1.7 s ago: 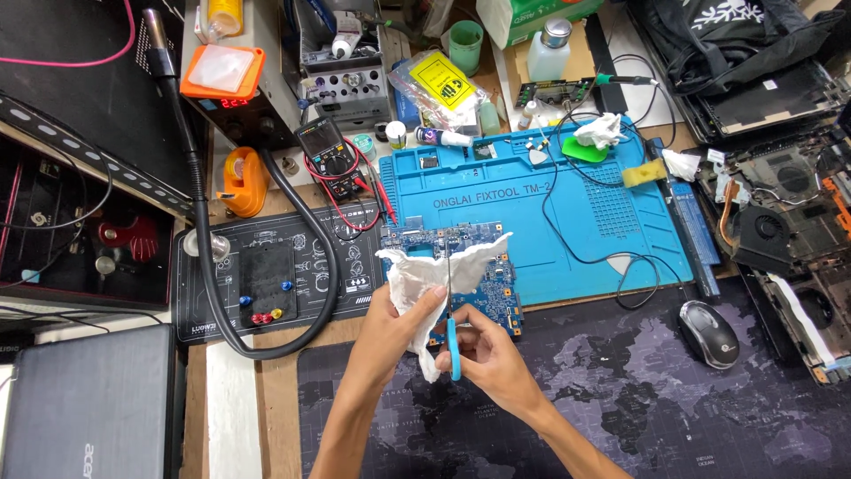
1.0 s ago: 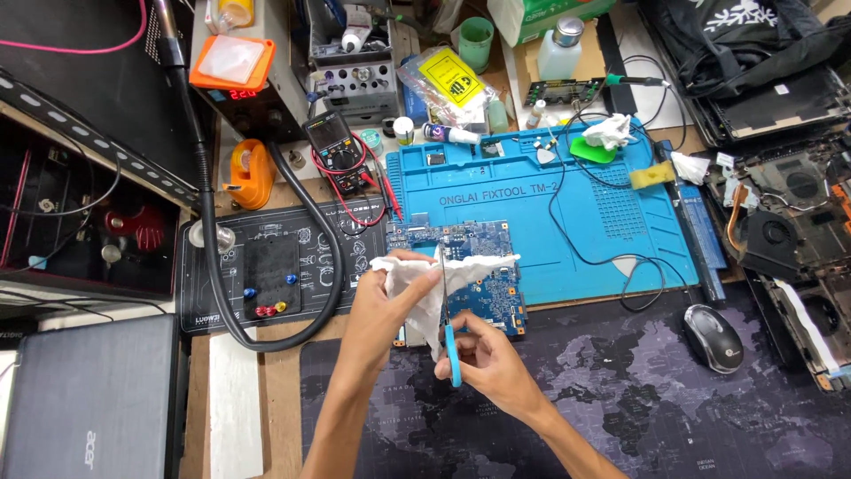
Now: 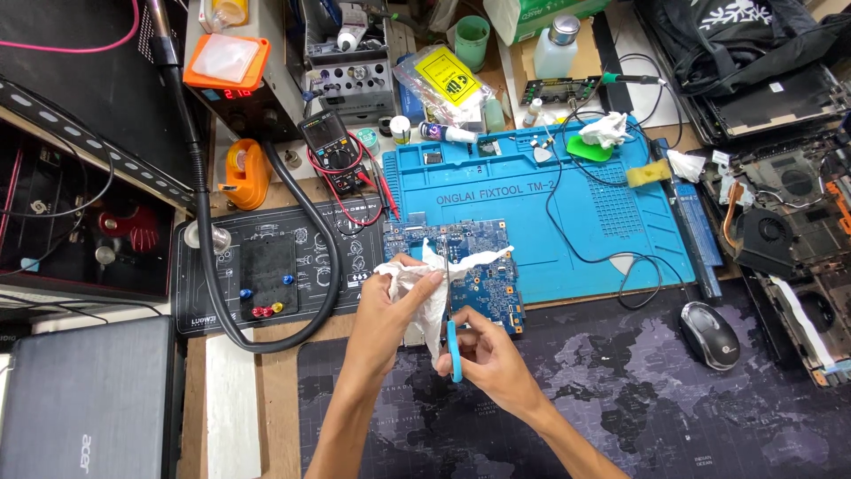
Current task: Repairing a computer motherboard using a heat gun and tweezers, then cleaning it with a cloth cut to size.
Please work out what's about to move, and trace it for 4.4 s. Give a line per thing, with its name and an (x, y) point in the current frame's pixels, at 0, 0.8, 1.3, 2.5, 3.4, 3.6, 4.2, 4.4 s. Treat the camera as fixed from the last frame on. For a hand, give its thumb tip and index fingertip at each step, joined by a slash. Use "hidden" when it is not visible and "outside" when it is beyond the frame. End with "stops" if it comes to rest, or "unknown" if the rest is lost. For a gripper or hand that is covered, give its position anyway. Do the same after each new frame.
blue-handled scissors: (452, 327) (455, 325) (455, 325) (456, 323) (473, 308) (461, 285) (444, 266) (481, 183)
white cleaning cloth: (425, 286) (426, 291) (426, 293) (422, 295) (398, 310) (426, 339) (425, 325) (386, 298)
left hand: (440, 273)/(425, 286) (447, 280)/(435, 291) (447, 283)/(438, 293) (448, 285)/(435, 293) (429, 281)/(429, 278) (469, 326)/(466, 307) (448, 280)/(454, 276) (371, 244)/(379, 231)
right hand: (436, 358)/(446, 340) (434, 356)/(448, 331) (436, 357)/(450, 335) (439, 352)/(453, 339) (466, 329)/(458, 300) (456, 311)/(471, 306) (463, 281)/(451, 264) (471, 184)/(462, 188)

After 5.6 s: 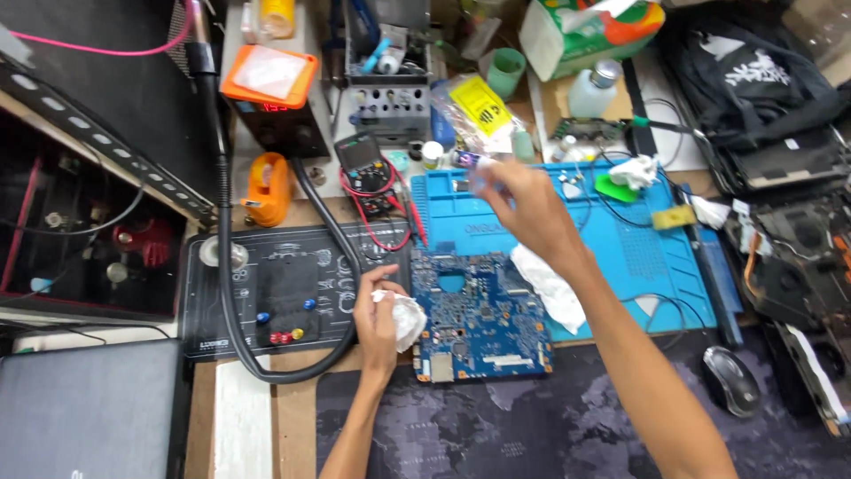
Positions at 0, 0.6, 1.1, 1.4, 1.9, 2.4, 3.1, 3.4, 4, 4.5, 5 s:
white cleaning cloth: (403, 318) (482, 324) (546, 303) (554, 303) (535, 286) (493, 274) (480, 289) (467, 282) (496, 289) (495, 290) (508, 274)
white cloth piece: (551, 287) (571, 282) hidden hidden hidden hidden hidden hidden hidden hidden hidden
crumpled white rag: (634, 172) (634, 172) (634, 172) (634, 172) (580, 157) (542, 110) (524, 131) (530, 138) stops
left hand: (390, 294)/(398, 268) (511, 313)/(514, 285) (546, 295)/(553, 283) (549, 294)/(559, 284) (529, 278)/(536, 264) (488, 266)/(491, 252) (481, 237)/(476, 226) (436, 231)/(448, 222) (492, 285)/(475, 260) (496, 308)/(486, 256) (498, 295)/(490, 290)
right hand: (476, 190)/(475, 183) (560, 278)/(566, 271) (601, 264)/(598, 247) (633, 190)/(649, 151) (577, 165)/(583, 146) (541, 132)/(529, 120) (537, 114)/(540, 113) (502, 168)/(508, 165) (497, 283)/(498, 278) (498, 287)/(486, 269) (544, 248)/(535, 250)

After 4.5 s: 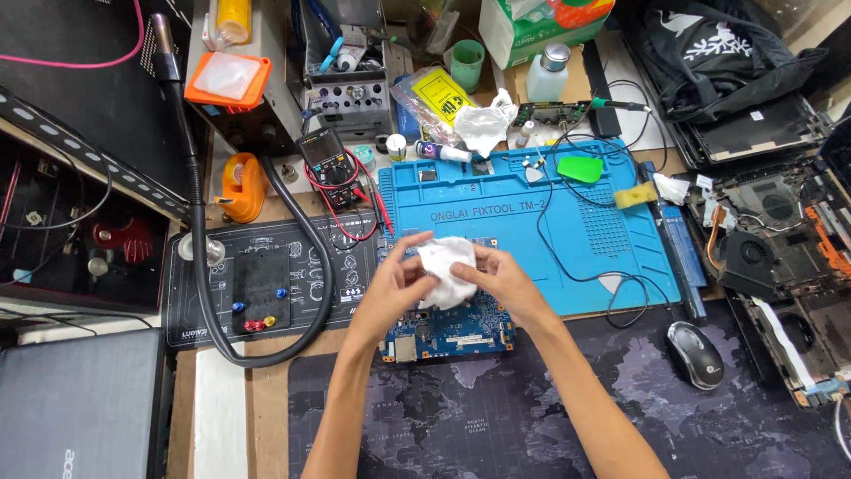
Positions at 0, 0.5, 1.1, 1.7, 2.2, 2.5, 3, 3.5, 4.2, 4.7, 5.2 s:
white cleaning cloth: (447, 270) (461, 255) (452, 244) (454, 292) (447, 263) (452, 284) (450, 278) (437, 270) (424, 256) (428, 273) (440, 268)
left hand: (445, 286)/(438, 238) (447, 274)/(443, 270) (398, 245)/(402, 244) (457, 293)/(458, 272) (438, 268)/(436, 240) (430, 267)/(436, 268) (429, 270)/(437, 265) (408, 270)/(430, 251) (383, 259)/(400, 237) (406, 256)/(412, 247) (442, 287)/(433, 254)
right hand: (448, 266)/(442, 251) (495, 228)/(490, 231) (504, 222)/(495, 223) (467, 257)/(468, 263) (464, 262)/(457, 241) (481, 261)/(468, 264) (482, 256)/(471, 276) (479, 263)/(482, 246) (446, 279)/(448, 231) (468, 262)/(444, 242) (448, 276)/(442, 255)

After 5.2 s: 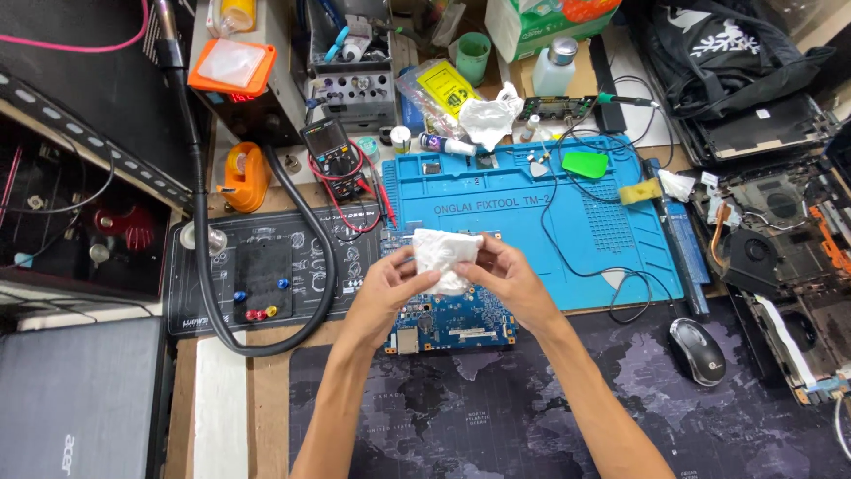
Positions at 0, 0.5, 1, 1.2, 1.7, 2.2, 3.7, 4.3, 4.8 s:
white cleaning cloth: (445, 259) (447, 288) (449, 302) (463, 307) (509, 271) (461, 258) (461, 258) (447, 262) (446, 254)
left hand: (448, 278)/(439, 245) (438, 294)/(435, 281) (435, 309)/(437, 305) (442, 323)/(445, 316) (430, 309)/(438, 295) (383, 285)/(385, 271) stops
right hand: (453, 268)/(448, 247) (465, 281)/(462, 275) (466, 297)/(462, 298) (468, 321)/(484, 274) (505, 266)/(505, 257) (472, 268)/(463, 261) (472, 275)/(459, 264) (466, 276)/(447, 265) (463, 266)/(448, 260)

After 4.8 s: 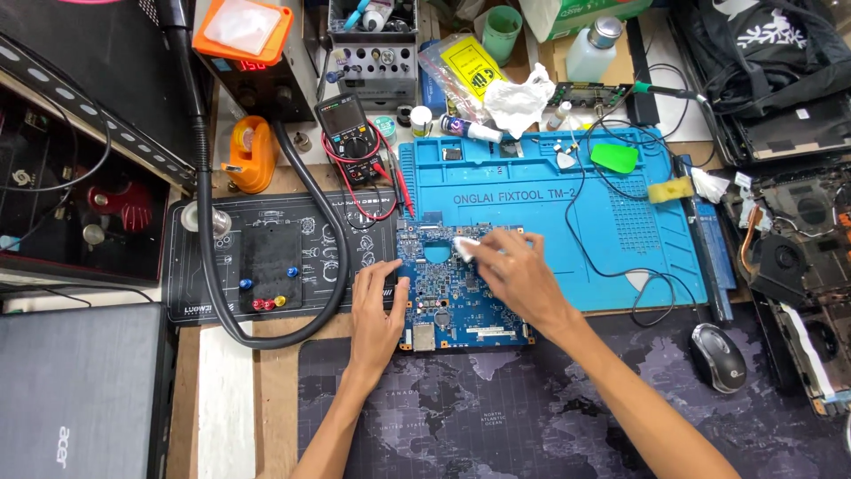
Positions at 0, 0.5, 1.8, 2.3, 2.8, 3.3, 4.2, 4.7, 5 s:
white cleaning cloth: (464, 247) (469, 255) (464, 257) (472, 256) (462, 267) (459, 262) (456, 260) (458, 256) (443, 227)
right hand: (481, 261)/(465, 255) (487, 264)/(470, 258) (475, 277)/(461, 267) (485, 272)/(475, 268) (481, 283)/(458, 269) (472, 278)/(454, 264) (473, 281)/(455, 269) (474, 279)/(455, 263) (463, 241)/(442, 233)

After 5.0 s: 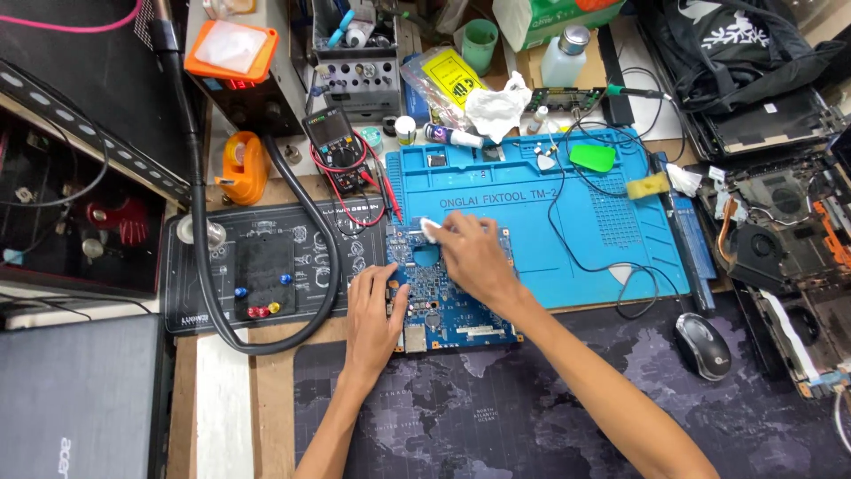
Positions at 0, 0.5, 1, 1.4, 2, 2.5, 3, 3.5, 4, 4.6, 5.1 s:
white cleaning cloth: (429, 229) (422, 227) (431, 219) (464, 242) (443, 248) (450, 252) (431, 244) (419, 245) (455, 235) (452, 259) (449, 254)
right hand: (449, 241)/(429, 235) (435, 244)/(422, 230) (439, 236)/(431, 224) (483, 252)/(470, 250) (458, 257)/(437, 251) (466, 266)/(446, 257) (444, 255)/(425, 249) (433, 256)/(415, 252) (471, 247)/(456, 244) (468, 273)/(450, 263) (464, 269)/(445, 256)

